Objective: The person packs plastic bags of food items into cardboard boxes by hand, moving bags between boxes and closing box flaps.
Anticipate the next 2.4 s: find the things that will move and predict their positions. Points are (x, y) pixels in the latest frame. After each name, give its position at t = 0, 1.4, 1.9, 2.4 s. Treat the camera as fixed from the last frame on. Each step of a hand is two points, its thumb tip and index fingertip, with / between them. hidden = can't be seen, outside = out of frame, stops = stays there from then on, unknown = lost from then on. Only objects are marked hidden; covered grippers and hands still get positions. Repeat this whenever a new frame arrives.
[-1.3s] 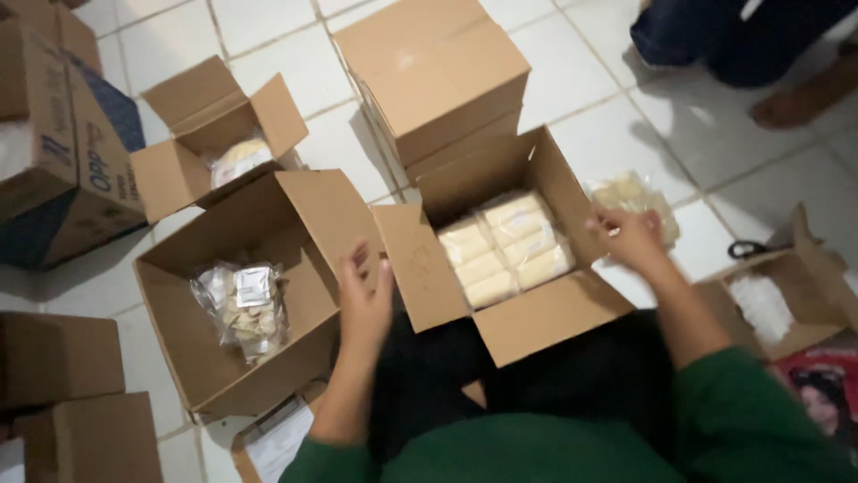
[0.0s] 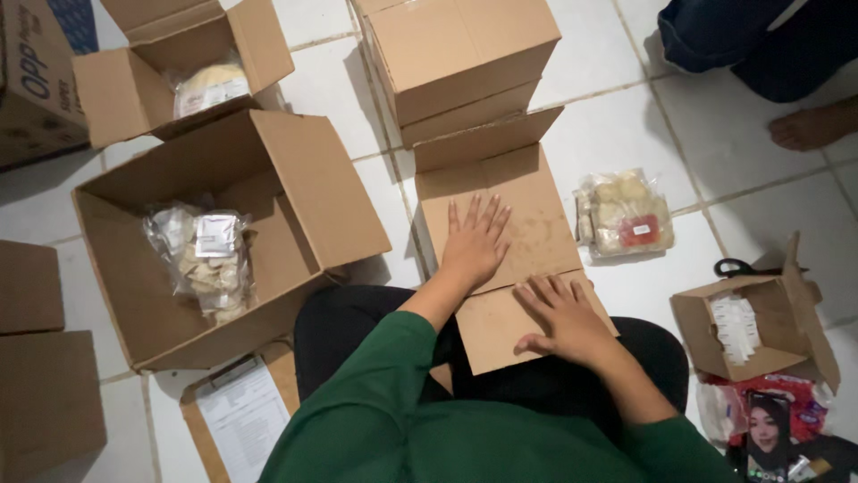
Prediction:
small cardboard box filled with packs of pale food rolls: (499, 235) (490, 252) (479, 240) (497, 236)
left hand: (506, 242)/(506, 207) (462, 274)/(422, 233) (488, 276)/(476, 238) (513, 273)/(520, 241)
right hand: (519, 345)/(517, 287) (544, 307)/(554, 267) (607, 347)/(621, 314) (678, 368)/(675, 341)

